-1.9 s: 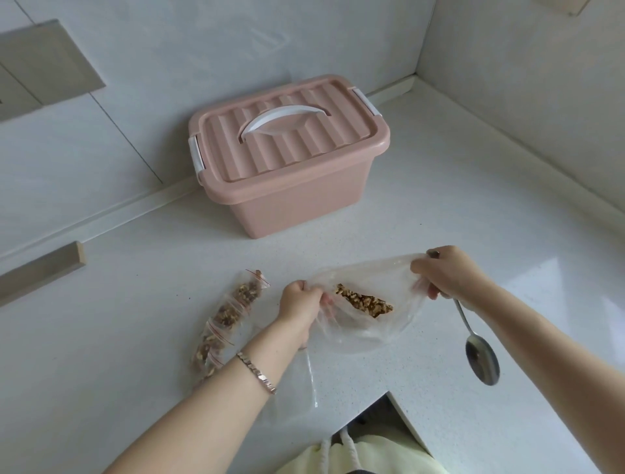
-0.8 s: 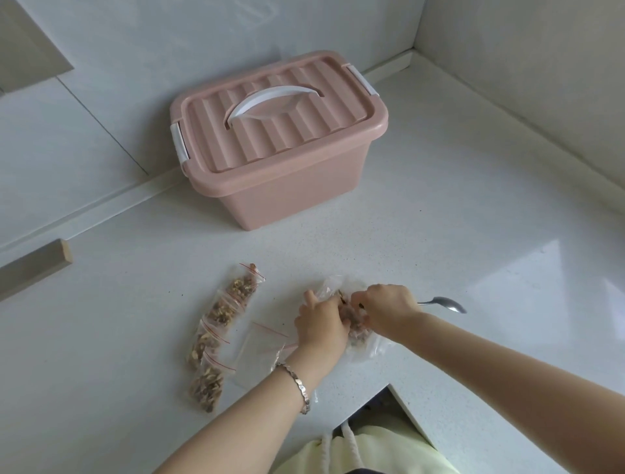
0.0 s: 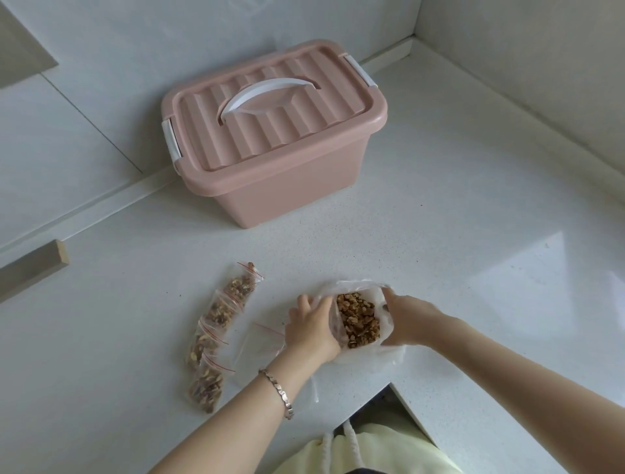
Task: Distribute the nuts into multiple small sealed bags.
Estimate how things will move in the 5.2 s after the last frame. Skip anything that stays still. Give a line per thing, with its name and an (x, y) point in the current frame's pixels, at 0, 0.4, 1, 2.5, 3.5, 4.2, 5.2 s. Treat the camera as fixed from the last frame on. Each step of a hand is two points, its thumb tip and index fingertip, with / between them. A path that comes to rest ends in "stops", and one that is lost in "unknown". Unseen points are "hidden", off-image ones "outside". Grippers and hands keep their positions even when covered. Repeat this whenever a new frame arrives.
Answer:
metal spoon: (417, 299) (412, 297) (396, 338) (398, 363) (411, 364) (400, 325) (415, 325)
large clear plastic bag of nuts: (359, 319) (354, 325) (389, 354) stops
small zip bag with red seal: (300, 381) (300, 381) (291, 375) (332, 352) (351, 361) (354, 343) (330, 338)
left hand: (339, 340)/(333, 295) (332, 332)/(331, 296) (286, 364)/(281, 345) (342, 348)/(351, 348) (342, 359)/(347, 374) (394, 362)/(370, 292) (349, 342)/(337, 329)
right hand: (375, 343)/(380, 280) (381, 334)/(384, 287) (364, 344)/(363, 335) (338, 359)/(337, 354) (356, 349)/(354, 370) (359, 332)/(362, 347) (439, 317)/(422, 330)

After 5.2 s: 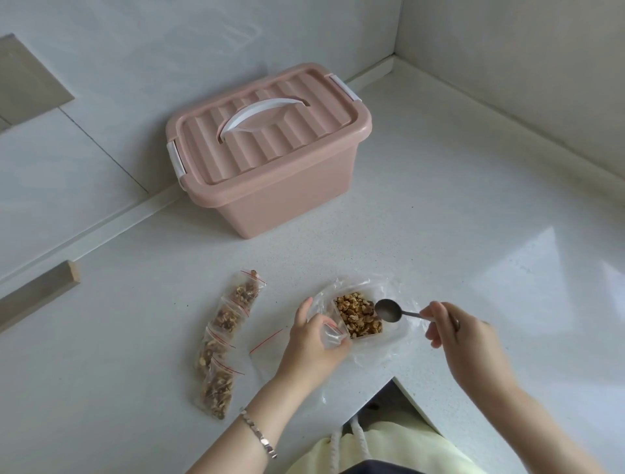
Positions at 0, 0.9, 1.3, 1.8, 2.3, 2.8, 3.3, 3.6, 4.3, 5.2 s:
metal spoon: (410, 314) (424, 324) (424, 318) (425, 329) (429, 326) (401, 339) (417, 344) (419, 331) (409, 335) (400, 328)
small zip bag with red seal: (332, 332) (344, 320) (358, 311) (359, 316) (334, 319) (333, 334) (329, 334) (337, 327) (347, 323) (329, 328)
left hand: (351, 336)/(339, 325) (370, 323)/(345, 298) (385, 313)/(357, 295) (383, 314)/(361, 298) (350, 319)/(332, 304) (353, 339)/(330, 317) (347, 338)/(327, 316) (356, 329)/(335, 314) (369, 318)/(350, 307) (344, 331)/(328, 316)
right hand: (431, 304)/(417, 318) (473, 315)/(439, 327) (492, 330)/(439, 331) (481, 333)/(440, 336) (458, 319)/(435, 334) (430, 328)/(409, 342) (459, 334)/(430, 345) (469, 325)/(435, 337) (472, 342)/(424, 345) (432, 326)/(407, 334)

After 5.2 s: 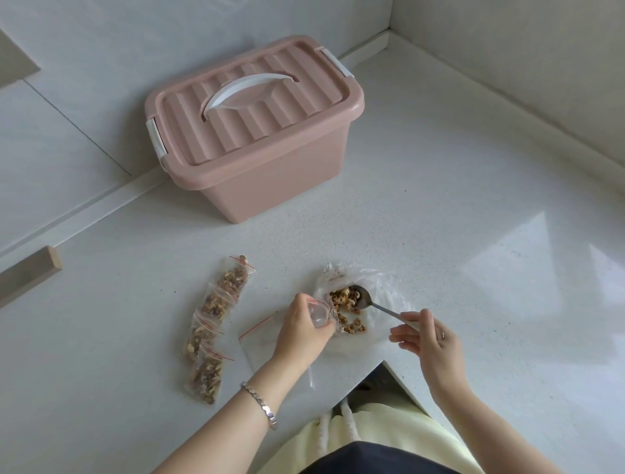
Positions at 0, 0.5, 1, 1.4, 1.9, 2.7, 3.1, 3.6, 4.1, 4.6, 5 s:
metal spoon: (391, 313) (405, 326) (408, 313) (405, 315) (401, 328) (419, 315) (402, 332) (395, 337) (404, 336) (383, 324) (406, 318)
small zip bag with red seal: (319, 314) (316, 318) (333, 310) (339, 308) (339, 309) (321, 314) (307, 311) (320, 319) (321, 319) (328, 319) (322, 322)
left hand: (334, 316)/(318, 302) (337, 320)/(314, 299) (353, 310)/(331, 296) (360, 304)/(337, 287) (361, 305)/(339, 289) (345, 314)/(326, 291) (322, 308)/(313, 297) (334, 314)/(322, 308) (341, 321)/(328, 310) (345, 319)/(332, 308) (340, 321)/(328, 310)
right hand: (422, 311)/(397, 319) (447, 321)/(417, 329) (459, 313)/(423, 322) (466, 323)/(418, 323) (446, 332)/(410, 334) (469, 328)/(430, 334) (426, 335)/(409, 345) (425, 326)/(401, 339) (446, 329)/(416, 339) (418, 326)/(391, 326) (428, 321)/(409, 331)

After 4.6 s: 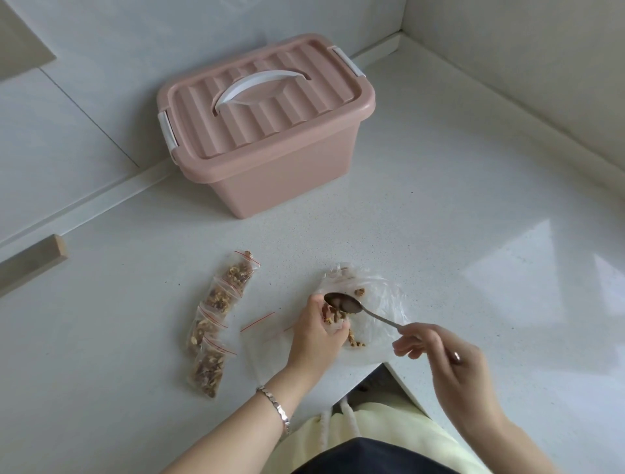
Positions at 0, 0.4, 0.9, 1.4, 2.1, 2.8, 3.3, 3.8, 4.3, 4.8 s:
metal spoon: (389, 322) (410, 318) (405, 328) (393, 323) (367, 323) (374, 325) (387, 336) (385, 320) (394, 327) (390, 334)
small zip bag with red seal: (333, 316) (327, 318) (327, 315) (335, 317) (181, 332) (178, 343) stops
small zip bag with red seal: (266, 344) (266, 344) (266, 344) (266, 344) (266, 344) (272, 337) (280, 330) (332, 319) (341, 318) (342, 321)
left hand: (348, 317)/(335, 305) (343, 319)/(332, 307) (344, 316)/(331, 302) (347, 318)/(334, 302) (181, 335)/(174, 316) (265, 321)/(269, 305) (278, 300)/(275, 306) (323, 296)/(337, 301) (341, 325)/(355, 320) (345, 324)/(357, 323)
right hand: (424, 325)/(396, 324) (432, 321)/(413, 330) (444, 321)/(415, 330) (425, 320)/(397, 330) (404, 326)/(374, 330) (411, 318)/(382, 331) (413, 299)/(404, 339) (337, 313)/(331, 314) (352, 316)/(342, 315) (347, 323)/(337, 318)

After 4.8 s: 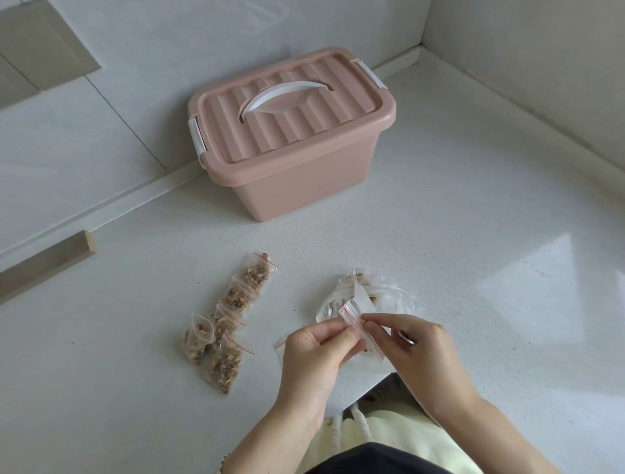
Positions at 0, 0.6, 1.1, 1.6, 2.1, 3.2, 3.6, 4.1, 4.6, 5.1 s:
metal spoon: (406, 338) (402, 331) (406, 305) (399, 298) (398, 301) (417, 350) (419, 349) (415, 326) (405, 325) (418, 325)
large clear plastic bag of nuts: (369, 301) (369, 301) (369, 301) (369, 301) (369, 301) (375, 320) (375, 318) (370, 314) stops
small zip bag with red seal: (360, 323) (369, 332) (359, 306) (357, 309) (363, 312) (349, 348) (338, 344) (332, 335) (330, 333) (322, 323)
left hand: (362, 326)/(374, 326) (359, 323)/(362, 344) (376, 329)/(366, 271) (378, 320)/(369, 281) (386, 323)/(368, 286) (373, 337)/(362, 332) (355, 318)/(343, 325) (350, 312)/(339, 310) (349, 304)/(346, 306) (340, 322)/(331, 309)
right hand: (364, 325)/(354, 320) (358, 319)/(364, 341) (364, 295)/(372, 313) (351, 303)/(371, 316) (362, 303)/(380, 314) (455, 326)/(431, 348) (474, 335)/(441, 350) (458, 319)/(428, 329) (440, 316)/(414, 327) (471, 321)/(437, 330)

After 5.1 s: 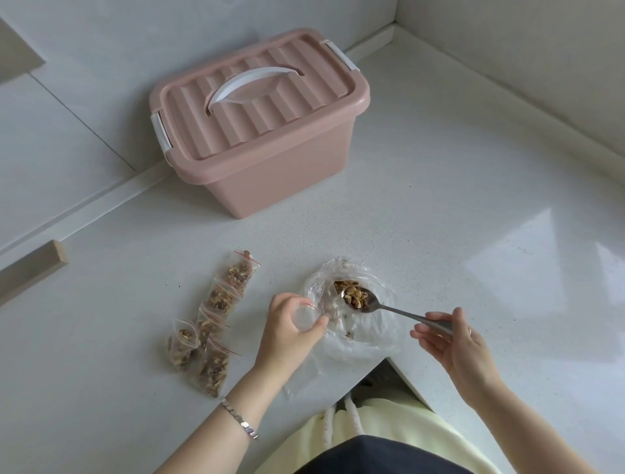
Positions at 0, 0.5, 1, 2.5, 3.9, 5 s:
metal spoon: (404, 313) (377, 312) (396, 298) (381, 307) (389, 303) (395, 306)
large clear plastic bag of nuts: (352, 310) (352, 310) (352, 310) (352, 310) (356, 316) (365, 325)
small zip bag with red seal: (307, 320) (328, 313) (323, 305) (331, 311) (320, 302) (333, 295)
left hand: (325, 316)/(315, 304) (346, 311)/(332, 290) (344, 306)/(334, 298) (347, 309)/(333, 289) (343, 291)/(332, 285) (358, 295)/(345, 281)
right hand: (456, 305)/(423, 316) (406, 306)/(389, 317) (429, 290)/(409, 300) (410, 301)/(393, 318) (432, 296)/(404, 307) (462, 310)/(414, 313)

